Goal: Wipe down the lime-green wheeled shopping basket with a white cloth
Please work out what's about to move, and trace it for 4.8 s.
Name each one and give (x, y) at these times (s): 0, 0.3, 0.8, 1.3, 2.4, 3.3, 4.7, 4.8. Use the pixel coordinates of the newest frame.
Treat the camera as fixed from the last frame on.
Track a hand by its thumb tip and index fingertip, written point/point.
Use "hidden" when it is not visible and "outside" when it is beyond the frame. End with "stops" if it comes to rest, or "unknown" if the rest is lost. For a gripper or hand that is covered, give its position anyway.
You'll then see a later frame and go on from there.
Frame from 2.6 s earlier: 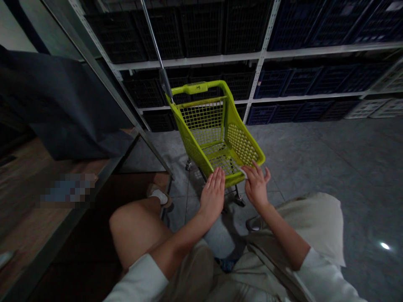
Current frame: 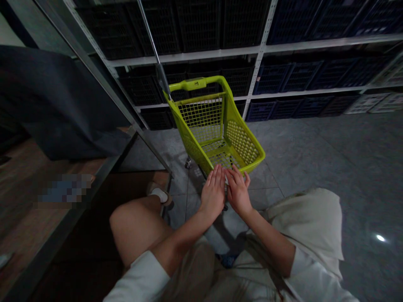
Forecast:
small white cloth: (227, 172) (233, 172) (227, 174) (257, 157) (244, 167) (247, 167) (252, 162) (256, 158)
right hand: (229, 184)/(223, 170) (246, 179)/(235, 169) (232, 181)/(226, 168) (267, 167)/(257, 156) (250, 173)/(244, 162) (248, 171)/(243, 162) (261, 169)/(252, 159) (267, 165)/(258, 155)

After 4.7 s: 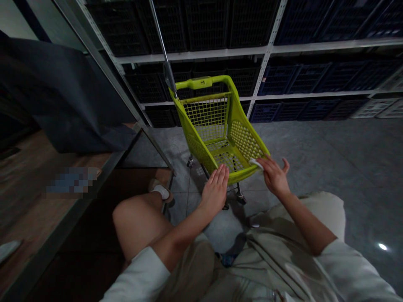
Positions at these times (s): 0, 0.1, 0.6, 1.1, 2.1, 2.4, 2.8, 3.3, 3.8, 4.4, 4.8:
small white cloth: (255, 163) (260, 158) (230, 174) (258, 161) (232, 171) (233, 171) (256, 162) (241, 171) (231, 175) (260, 160) (231, 177)
right hand: (265, 170)/(255, 160) (271, 166)/(262, 156) (236, 181)/(226, 170) (265, 168)/(257, 159) (240, 181)/(232, 168) (246, 180)/(235, 170) (263, 172)/(255, 160) (253, 178)/(241, 167) (238, 179)/(229, 170) (271, 167)/(261, 156) (234, 182)/(226, 172)

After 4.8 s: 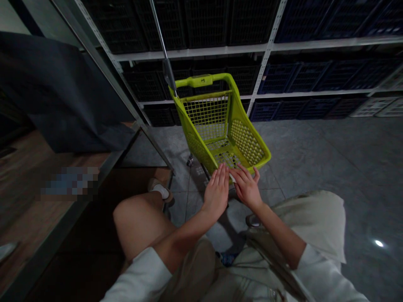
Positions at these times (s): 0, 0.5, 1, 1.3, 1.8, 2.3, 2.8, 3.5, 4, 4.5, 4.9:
small white cloth: (232, 176) (254, 165) (250, 167) (256, 162) (252, 165) (231, 174) (261, 159) (262, 158) (234, 170) (247, 165) (242, 168)
right hand: (235, 181)/(227, 171) (259, 170)/(253, 161) (261, 172)/(251, 163) (263, 170)/(255, 159) (264, 171)/(254, 162) (235, 183)/(226, 170) (270, 167)/(262, 158) (272, 165)/(263, 156) (244, 181)/(234, 170) (250, 175)/(244, 165) (253, 177)/(244, 167)

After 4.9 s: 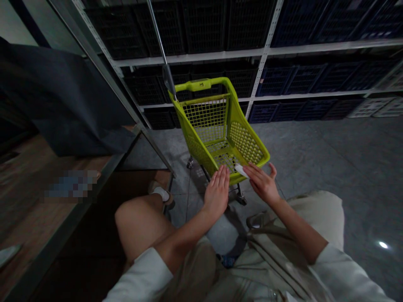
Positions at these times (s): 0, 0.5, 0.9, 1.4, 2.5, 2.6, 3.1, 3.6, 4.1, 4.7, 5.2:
small white cloth: (241, 169) (232, 171) (255, 164) (229, 172) (249, 166) (260, 159) (230, 169) (255, 160) (244, 168) (228, 168) (259, 160)
right hand: (252, 178)/(243, 169) (237, 180)/(230, 170) (269, 169)/(255, 162) (234, 183)/(225, 170) (262, 172)/(252, 163) (271, 168)/(261, 158) (236, 185)/(226, 172) (263, 171)/(255, 162) (257, 175)/(247, 167) (232, 183)/(225, 172) (267, 167)/(260, 159)

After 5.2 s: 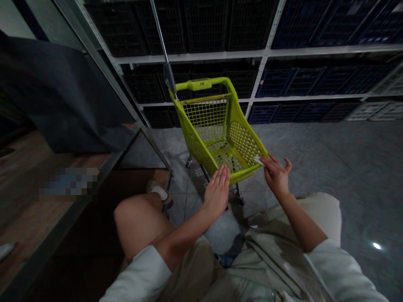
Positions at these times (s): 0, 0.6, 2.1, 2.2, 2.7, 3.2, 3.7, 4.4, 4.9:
lime-green wheeled shopping basket: (220, 133) (221, 132) (241, 132) (245, 134) (260, 138) (266, 138) stops
small white cloth: (259, 160) (253, 165) (216, 170) (228, 162) (266, 150) (240, 162) (237, 161) (239, 163) (241, 161)
left hand: (225, 188)/(228, 170) (225, 187)/(228, 170) (210, 184)/(212, 162) (210, 183)/(214, 161) (227, 189)/(231, 168) stops
right hand: (266, 167)/(259, 160) (265, 170)/(254, 162) (224, 175)/(214, 170) (238, 165)/(228, 160) (270, 156)/(262, 148) (251, 172)/(242, 163) (242, 178)/(232, 167) (250, 176)/(237, 167) (248, 180)/(235, 166)

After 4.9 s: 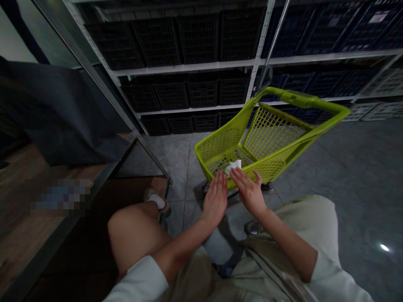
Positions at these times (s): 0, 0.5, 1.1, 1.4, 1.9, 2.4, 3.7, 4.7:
small white cloth: (234, 167) (235, 167) (230, 167) (256, 156) (252, 158) (230, 170) (250, 162) (231, 171)
right hand: (241, 186)/(228, 173) (242, 185)/(230, 172) (239, 186)/(225, 173) (265, 168)/(256, 157) (266, 170)/(254, 160) (245, 187)/(229, 175) (264, 176)/(250, 164) (246, 187)/(229, 173)

